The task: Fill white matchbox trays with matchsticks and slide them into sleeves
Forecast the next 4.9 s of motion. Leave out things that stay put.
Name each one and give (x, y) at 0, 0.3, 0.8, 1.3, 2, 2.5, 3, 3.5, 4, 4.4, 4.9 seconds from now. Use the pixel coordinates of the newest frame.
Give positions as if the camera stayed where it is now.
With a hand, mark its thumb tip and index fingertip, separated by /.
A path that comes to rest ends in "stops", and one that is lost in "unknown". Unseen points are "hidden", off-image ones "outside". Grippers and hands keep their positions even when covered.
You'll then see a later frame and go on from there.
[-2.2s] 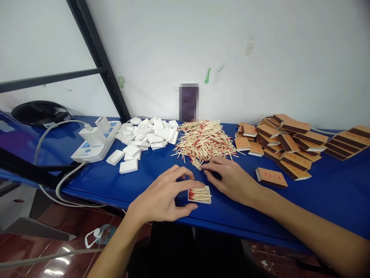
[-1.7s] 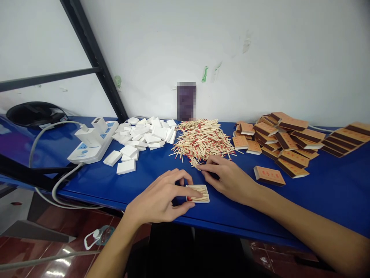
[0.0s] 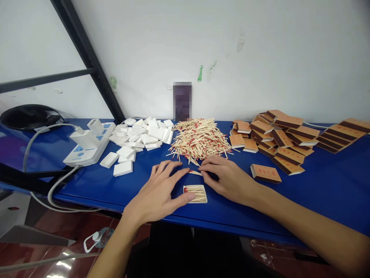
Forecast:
right hand: (204, 172)/(199, 175) (205, 173)/(200, 178) (201, 174)/(193, 173) (204, 173)/(197, 175) (201, 178)/(197, 181) (202, 171)/(194, 169) (203, 173)/(193, 170) (203, 174)/(198, 174) (209, 176)/(203, 180) (220, 163)/(211, 164) (215, 173)/(211, 178)

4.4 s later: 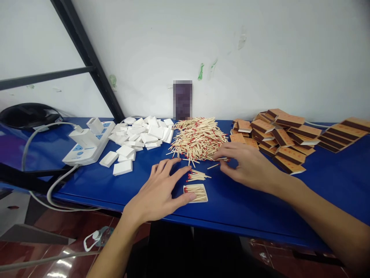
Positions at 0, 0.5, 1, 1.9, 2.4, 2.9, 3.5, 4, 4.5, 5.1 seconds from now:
left hand: (195, 195)/(193, 169) (197, 197)/(194, 172) (197, 204)/(192, 180) (197, 211)/(197, 181) (197, 210)/(198, 180) (196, 207)/(201, 183) (196, 205)/(195, 173) (195, 209)/(192, 172) (191, 212)/(185, 192) (192, 210)/(186, 191)
right hand: (220, 162)/(211, 163) (214, 172)/(211, 177) (210, 173)/(197, 173) (207, 173)/(201, 174) (205, 181)/(198, 174) (206, 177)/(199, 174) (201, 180)/(197, 175) (198, 180)/(195, 180) (208, 182)/(209, 183) (210, 176)/(210, 175)

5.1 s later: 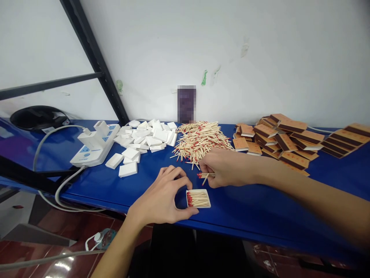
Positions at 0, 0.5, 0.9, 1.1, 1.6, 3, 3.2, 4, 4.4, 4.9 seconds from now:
small bunch of matchsticks: (206, 175) (199, 187) (196, 192) (196, 193) hidden hidden hidden hidden hidden hidden
left hand: (197, 212)/(191, 193) (199, 207)/(190, 190) (200, 206)/(190, 189) (200, 207)/(188, 191) (186, 189)/(185, 190) (190, 187)/(190, 190) (191, 186)/(191, 189) (198, 204)/(188, 191) stops
right hand: (215, 179)/(215, 178) (211, 190)/(214, 191) (204, 191)/(212, 197) (204, 190)/(211, 198) (207, 190)/(204, 188) (204, 191)/(202, 188) (201, 185)/(201, 188) (210, 178)/(206, 181) (208, 182)/(200, 182) (201, 193)/(193, 189)

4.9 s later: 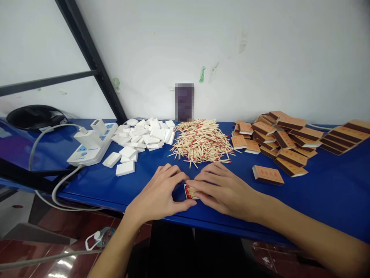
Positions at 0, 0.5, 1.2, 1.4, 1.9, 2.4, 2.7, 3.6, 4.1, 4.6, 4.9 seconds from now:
white matchbox tray: (195, 192) (199, 191) (202, 189) (201, 189) (202, 190) (203, 192) (204, 194) (205, 197) stops
small bunch of matchsticks: hidden hidden hidden hidden (222, 160) (214, 168) (217, 172) (199, 180) stops
left hand: (196, 202)/(188, 187) (195, 203)/(192, 177) (193, 201)/(193, 181) (194, 200)/(194, 181) (194, 198)/(195, 183) (193, 201)/(196, 186) (194, 204)/(197, 188) (193, 210)/(199, 188) stops
right hand: (198, 191)/(190, 187) (202, 196)/(193, 190) (206, 195)/(197, 184) (224, 165)/(219, 161) (227, 161)/(229, 164) (213, 169)/(224, 179) (225, 167)/(220, 169) (215, 167)/(207, 167) (217, 166)/(208, 168) (207, 173)/(202, 172) (209, 171)/(208, 172)

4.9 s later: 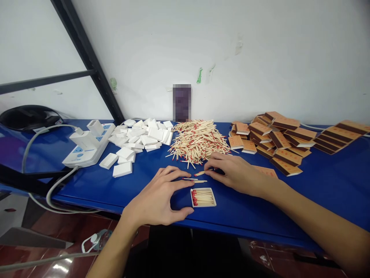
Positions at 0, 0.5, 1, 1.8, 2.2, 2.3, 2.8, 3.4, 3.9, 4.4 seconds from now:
small bunch of matchsticks: (197, 178) (195, 178) (197, 179) (195, 179) (196, 179) (196, 179) (200, 179) (204, 177) (204, 198) (202, 196)
left hand: (193, 211)/(199, 186) (187, 193)/(183, 180) (188, 196)/(189, 179) (183, 186)/(187, 173) (183, 187)/(189, 175) (183, 187)/(190, 176) (183, 186)/(190, 176) (184, 186)/(189, 176) (194, 211)/(198, 189) (196, 207)/(196, 196)
right hand: (207, 171)/(206, 172) (205, 173)/(203, 176) (204, 173)/(200, 176) (203, 180)/(199, 178) (199, 183)/(197, 177) (199, 184)/(196, 178) (208, 181)/(209, 181) (214, 180)/(215, 178) (217, 203)/(219, 202) (214, 196)/(220, 205)

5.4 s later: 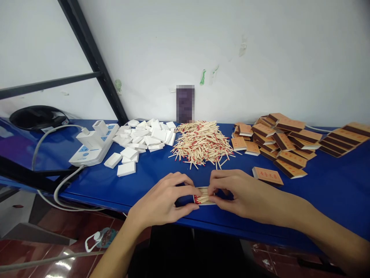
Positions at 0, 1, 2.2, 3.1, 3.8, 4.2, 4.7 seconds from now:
white matchbox tray: (205, 196) (205, 196) (206, 196) (205, 196) (205, 196) (204, 197) (197, 201)
orange matchbox sleeve: (268, 175) (268, 175) (267, 176) (229, 198) (225, 199) (222, 201) (209, 203)
left hand: (198, 206)/(202, 198) (198, 207)/(202, 199) (196, 209)/(200, 202) (193, 204)/(204, 203) (193, 204)/(205, 203) (193, 204)/(202, 206) (200, 212)/(206, 185)
right hand: (213, 196)/(213, 204) (214, 195)/(215, 200) (270, 179)/(269, 180) (230, 205)/(220, 193) (227, 208)/(218, 196) (223, 208)/(213, 196) (211, 211)/(198, 211)

